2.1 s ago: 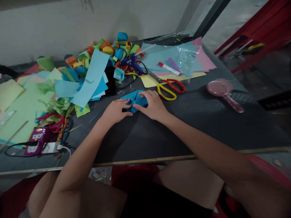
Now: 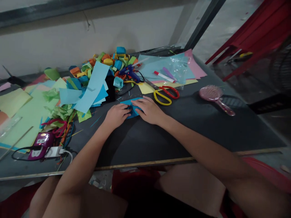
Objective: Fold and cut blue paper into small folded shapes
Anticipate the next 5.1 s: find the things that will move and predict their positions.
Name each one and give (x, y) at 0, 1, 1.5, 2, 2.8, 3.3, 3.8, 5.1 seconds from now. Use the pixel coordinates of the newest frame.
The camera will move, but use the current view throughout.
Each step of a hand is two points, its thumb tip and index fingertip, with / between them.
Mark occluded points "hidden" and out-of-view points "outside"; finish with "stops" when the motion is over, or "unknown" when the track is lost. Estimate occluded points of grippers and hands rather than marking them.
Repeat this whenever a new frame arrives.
folded blue paper: (133, 108) (135, 114) (134, 115) (132, 112) (135, 111) (135, 112) (136, 111) (134, 110)
right hand: (136, 109)/(129, 102) (145, 111)/(137, 112) (146, 116)/(136, 113) (143, 116)/(136, 113) (141, 114)/(137, 114) (141, 113)/(137, 110) (140, 113)/(138, 110) (140, 116)/(142, 117)

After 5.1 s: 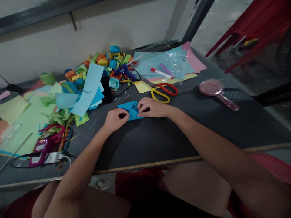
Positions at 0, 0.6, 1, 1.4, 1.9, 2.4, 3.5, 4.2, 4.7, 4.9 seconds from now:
left hand: (128, 115)/(128, 118) (123, 114)/(126, 110) (125, 111)/(127, 109) (127, 112)/(130, 109) (127, 115)/(133, 110) (127, 115)/(133, 111) (132, 118)/(133, 111) (131, 120)/(131, 106) (126, 115)/(130, 107) (128, 118)/(131, 108)
right hand: (137, 117)/(140, 118) (135, 116)/(138, 117) (133, 117)/(136, 117) (133, 118)/(136, 118) (133, 118)/(136, 118) (132, 117)/(137, 118) (135, 113)/(139, 115) (132, 115)/(139, 114) (132, 113)/(138, 113) (133, 112)/(138, 111)

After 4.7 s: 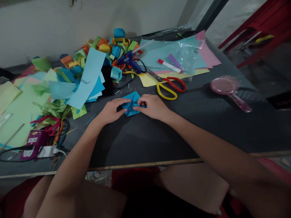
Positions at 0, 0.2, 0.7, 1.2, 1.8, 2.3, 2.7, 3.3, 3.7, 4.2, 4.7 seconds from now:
left hand: (127, 109)/(132, 101) (129, 113)/(132, 102) (133, 114)/(133, 103) (133, 117)/(133, 104) (133, 115)/(134, 105) (132, 115)/(134, 107) (132, 113)/(134, 107) (132, 115)/(135, 107) stops
right hand: (134, 108)/(140, 108) (135, 107)/(140, 106) (134, 108)/(139, 107) (137, 105)/(139, 105) (136, 104)/(138, 104) (140, 100)/(143, 100) (138, 104)/(143, 95) (145, 108)/(146, 92) (143, 102)/(149, 88) (146, 104)/(150, 84) (137, 111)/(129, 102)

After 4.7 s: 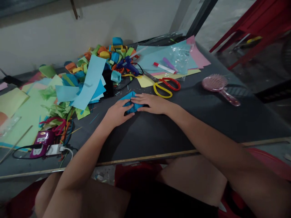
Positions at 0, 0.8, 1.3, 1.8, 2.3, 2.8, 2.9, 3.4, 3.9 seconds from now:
left hand: (133, 114)/(133, 106) (134, 119)/(134, 110) (133, 119)/(132, 111) (132, 119)/(132, 112) (131, 108)/(126, 110) (131, 111)/(127, 108) (131, 111)/(127, 107) (130, 105)/(124, 110) (126, 100)/(122, 106)
right hand: (137, 110)/(129, 102) (135, 117)/(131, 98) (136, 107)/(132, 88) (135, 106)/(140, 84) (143, 103)/(139, 86) (139, 107)/(133, 101) (139, 107)/(134, 102) (138, 103)/(135, 104) (136, 100)/(136, 97)

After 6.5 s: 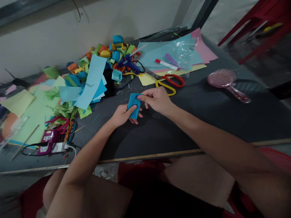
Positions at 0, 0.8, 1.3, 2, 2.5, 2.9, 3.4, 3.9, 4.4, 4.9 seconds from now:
folded blue paper: (134, 105) (135, 96) (133, 96) (125, 96) (131, 104) (132, 109) (135, 114) (136, 114) (134, 109) (131, 104)
left hand: (139, 105)/(141, 110) (139, 106)/(137, 115) (134, 104)/(133, 102) (124, 95)/(120, 103) (133, 103)/(131, 98) (135, 108)/(135, 107) (137, 113)/(137, 113) (139, 113)/(139, 113) (136, 107)/(136, 107) (132, 103)/(132, 104)
right hand: (135, 97)/(138, 102) (135, 98)/(142, 103) (132, 103)/(139, 107) (130, 105)/(133, 111) (131, 102)/(139, 112) (135, 102)/(142, 113) (140, 105)/(150, 112) (141, 104)/(149, 112) (134, 105)/(145, 113) (132, 108)/(144, 115)

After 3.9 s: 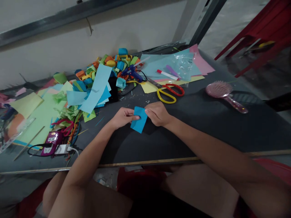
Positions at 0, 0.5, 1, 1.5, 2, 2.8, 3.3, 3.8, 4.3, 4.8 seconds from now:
folded blue paper: (139, 119) (137, 114) (135, 109) (131, 106) (128, 104) (130, 105) (130, 102) (131, 104) (130, 108) (129, 107)
left hand: (142, 119)/(142, 119) (139, 112)/(139, 112) (136, 108)/(135, 110) (132, 105)/(129, 110) (128, 103)/(128, 105) (130, 104)/(130, 104) (130, 105)/(129, 110) (125, 104)/(127, 111) (126, 111)/(134, 113) (127, 109)/(133, 112)
right hand: (144, 110)/(152, 118) (138, 111)/(147, 119) (135, 114)/(147, 120) (134, 117)/(144, 125) (133, 119)/(142, 126) (134, 115)/(141, 120) (135, 112)/(138, 119) (134, 114)/(138, 120) (134, 117)/(137, 123) (134, 119)/(136, 124)

